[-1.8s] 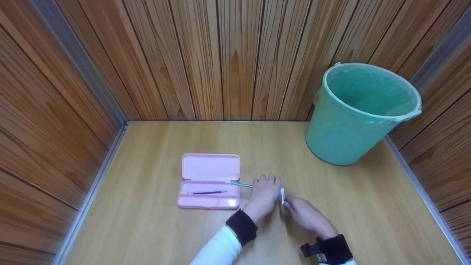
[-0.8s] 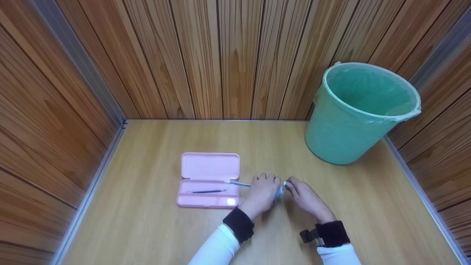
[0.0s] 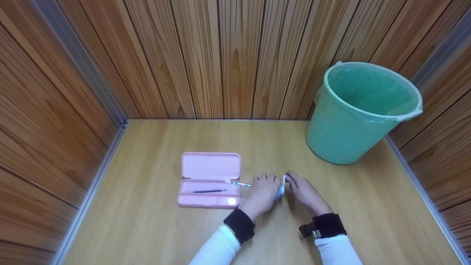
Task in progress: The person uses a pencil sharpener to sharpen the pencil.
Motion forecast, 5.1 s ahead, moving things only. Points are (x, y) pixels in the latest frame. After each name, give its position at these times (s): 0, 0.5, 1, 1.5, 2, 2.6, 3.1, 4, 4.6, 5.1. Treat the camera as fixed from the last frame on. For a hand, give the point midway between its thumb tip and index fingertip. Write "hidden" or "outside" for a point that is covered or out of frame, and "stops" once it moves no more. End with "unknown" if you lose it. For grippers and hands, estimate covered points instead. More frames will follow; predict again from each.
right hand: (289, 179) (287, 179) (287, 186) (285, 198) (287, 207) (290, 206) (290, 198) (290, 188) (290, 177) (287, 176)

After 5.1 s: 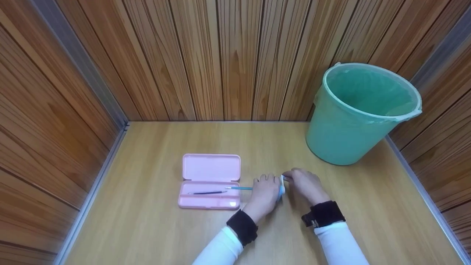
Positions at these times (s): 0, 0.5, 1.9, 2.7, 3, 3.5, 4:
right hand: (288, 177) (288, 181) (289, 202) (291, 207) (291, 206) (292, 203) (291, 189)

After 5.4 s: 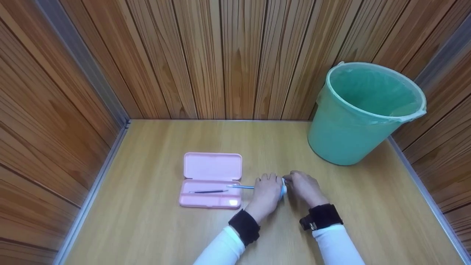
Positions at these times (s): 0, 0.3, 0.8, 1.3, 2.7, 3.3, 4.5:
right hand: (289, 181) (290, 185) (291, 198) (290, 205) (293, 188) (290, 176) (288, 188)

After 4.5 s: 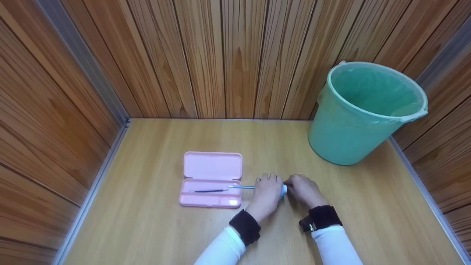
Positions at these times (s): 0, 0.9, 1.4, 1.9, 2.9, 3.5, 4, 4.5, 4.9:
left hand: (280, 187) (280, 188) (281, 189) (283, 185) (261, 187) stops
right hand: (288, 187) (289, 201) (288, 199) (294, 186) (261, 186) stops

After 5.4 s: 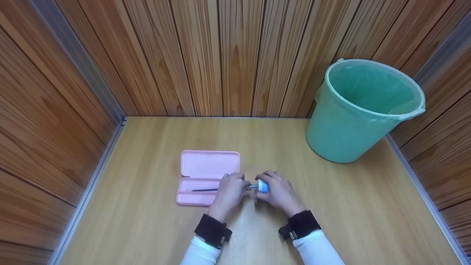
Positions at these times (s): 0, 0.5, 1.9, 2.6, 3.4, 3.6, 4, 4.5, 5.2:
light blue pencil: (244, 185) (243, 186) hidden (209, 183) (212, 187) (207, 187) stops
right hand: (259, 186) (259, 186) (259, 186) (258, 186) (258, 186) (259, 187) (263, 183) (272, 186) (284, 194)

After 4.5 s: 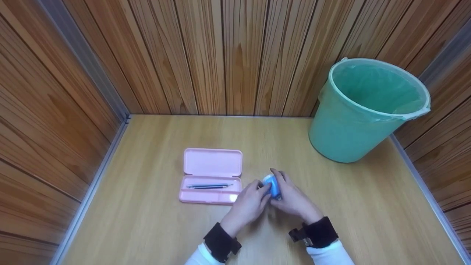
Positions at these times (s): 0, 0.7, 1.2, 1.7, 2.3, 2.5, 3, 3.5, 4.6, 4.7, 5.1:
translucent gray shavings drawer: hidden hidden hidden (277, 192) (276, 187) (276, 187) (276, 187) (276, 187) (283, 187) (285, 187) (293, 180)
right hand: (274, 184) (286, 193) (281, 196) (277, 192) (274, 186) (274, 187) (273, 187) (275, 187) (287, 188) (289, 188) (301, 181)

